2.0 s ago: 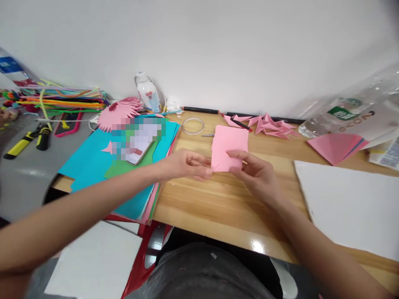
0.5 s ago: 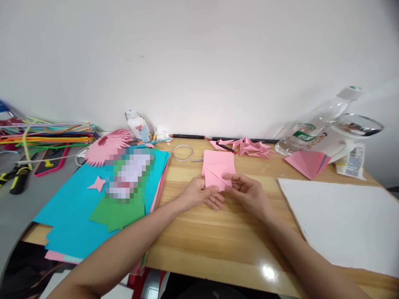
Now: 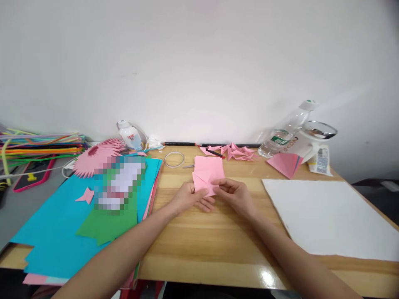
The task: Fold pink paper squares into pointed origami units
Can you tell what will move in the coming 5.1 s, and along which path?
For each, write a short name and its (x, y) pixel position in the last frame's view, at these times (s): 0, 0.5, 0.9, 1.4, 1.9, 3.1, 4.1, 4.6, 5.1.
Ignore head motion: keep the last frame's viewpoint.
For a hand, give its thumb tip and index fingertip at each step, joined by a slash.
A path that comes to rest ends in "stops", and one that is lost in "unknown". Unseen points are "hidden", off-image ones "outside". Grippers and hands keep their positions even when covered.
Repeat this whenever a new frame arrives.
small folded pink origami paper: (205, 184) (205, 182) (204, 185) (206, 188) (207, 189) (208, 196) (208, 183) stops
left hand: (213, 191)/(213, 198) (210, 186)/(211, 194) (212, 187)/(212, 191) (208, 183)/(211, 192) (208, 183)/(211, 194) (208, 186)/(205, 201) unknown
right hand: (214, 189)/(213, 185) (215, 187)/(212, 183) (211, 190)/(212, 188) (216, 185)/(216, 184) (216, 186)/(213, 180) (218, 181)/(217, 187) (215, 186)/(218, 172) (222, 181)/(217, 176) (218, 192)/(207, 194)

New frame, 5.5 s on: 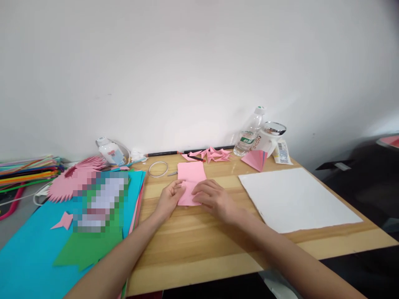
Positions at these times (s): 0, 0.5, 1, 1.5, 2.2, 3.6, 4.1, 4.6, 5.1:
small folded pink origami paper: (189, 194) (203, 211) (203, 211) (207, 211) (210, 212) (211, 209) (211, 209) (214, 213) (211, 205)
left hand: (189, 187)/(188, 181) (197, 209)/(202, 213) (191, 217)/(197, 213) (197, 224)/(203, 217) (204, 237)/(209, 226) (201, 240)/(210, 227) (205, 247)/(209, 226) (208, 268)/(221, 229) (205, 235)/(208, 215)
right hand: (199, 200)/(196, 205) (214, 225)/(211, 226) (215, 226)/(215, 228) (225, 221)/(215, 219) (224, 210)/(214, 203) (227, 217)/(214, 202) (226, 209)/(219, 209) (219, 213)/(208, 207) (218, 205)/(213, 204)

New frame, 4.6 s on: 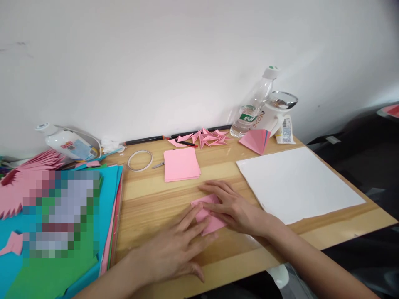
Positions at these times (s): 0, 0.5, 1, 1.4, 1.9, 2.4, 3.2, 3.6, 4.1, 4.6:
small folded pink origami paper: (209, 214) (205, 205) (199, 195) (198, 195) (198, 195) (194, 196) (193, 193) stops
left hand: (204, 283)/(217, 234) (199, 243)/(202, 216) (190, 219)/(196, 209) (187, 217)/(195, 212) (184, 215)/(196, 208) (184, 216)/(194, 207) (186, 219)/(196, 210) (186, 208)/(188, 202) (186, 208)/(186, 210) (195, 226)/(199, 215)
right hand: (214, 212)/(201, 207) (213, 204)/(207, 203) (212, 219)/(209, 213) (213, 214)/(206, 214) (213, 215)/(202, 211) (208, 203)/(205, 206) (205, 197)/(205, 199) (206, 195)/(204, 197) (201, 198)/(200, 196) (199, 199)/(199, 199)

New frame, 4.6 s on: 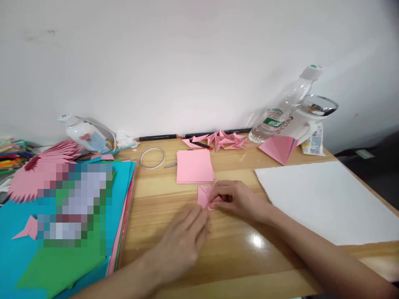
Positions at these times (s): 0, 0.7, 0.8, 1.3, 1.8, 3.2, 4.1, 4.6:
left hand: (208, 235)/(212, 223) (228, 277)/(215, 228) (228, 275)/(216, 227) (233, 283)/(224, 232) (231, 284)/(225, 233) (222, 255)/(216, 218) (221, 248)/(213, 215) (219, 247)/(213, 213)
right hand: (212, 205)/(212, 205) (212, 203)/(214, 206) (213, 203)/(214, 206) (212, 203)/(214, 206) (212, 203)/(215, 206) (215, 202)/(214, 204) (220, 201)/(218, 204) (217, 208)/(220, 211)

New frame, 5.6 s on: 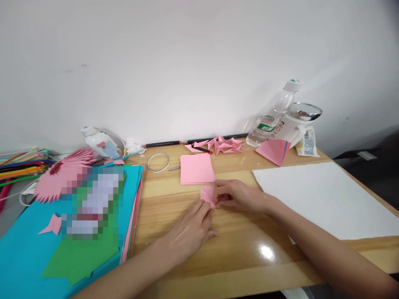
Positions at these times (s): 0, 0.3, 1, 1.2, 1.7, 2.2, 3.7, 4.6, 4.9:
small folded pink origami paper: (208, 196) (208, 196) (213, 201) (217, 199) (218, 203) (215, 209) (211, 209) stops
left hand: (219, 235)/(216, 215) (210, 226)/(208, 222) (203, 218)/(205, 217) (201, 220)/(210, 213) (211, 230)/(212, 216) (203, 224)/(208, 217) (202, 233)/(207, 216) (203, 233)/(207, 216) (202, 228)/(207, 215)
right hand: (218, 204)/(217, 207) (221, 203)/(219, 206) (221, 210)/(221, 213) (219, 187)/(216, 187) (219, 198)/(213, 192) (217, 207)/(212, 209) (216, 213)/(202, 209) (216, 212)/(204, 211) (216, 213)/(205, 213)

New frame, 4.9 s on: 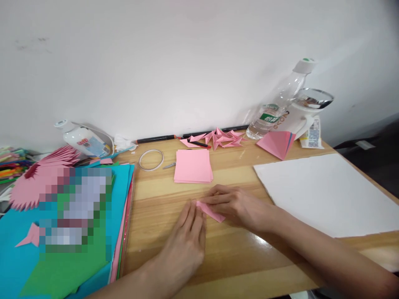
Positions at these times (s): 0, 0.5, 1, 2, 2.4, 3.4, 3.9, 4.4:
small folded pink origami paper: (210, 212) (211, 212) (214, 211) (214, 211) (214, 211) (208, 208) (204, 206) (212, 205)
left hand: (200, 232)/(206, 217) (201, 236)/(205, 219) (201, 230)/(208, 211) (218, 245)/(208, 212) (217, 244)/(208, 211) (216, 242)/(208, 211) (205, 232)/(202, 211) (207, 239)/(201, 213)
right hand: (216, 215)/(204, 215) (215, 217)/(206, 217) (215, 209)/(212, 210) (219, 207)/(207, 209) (218, 206)/(218, 212) (222, 226)/(206, 212) (218, 220)/(209, 216) (237, 237)/(218, 217)

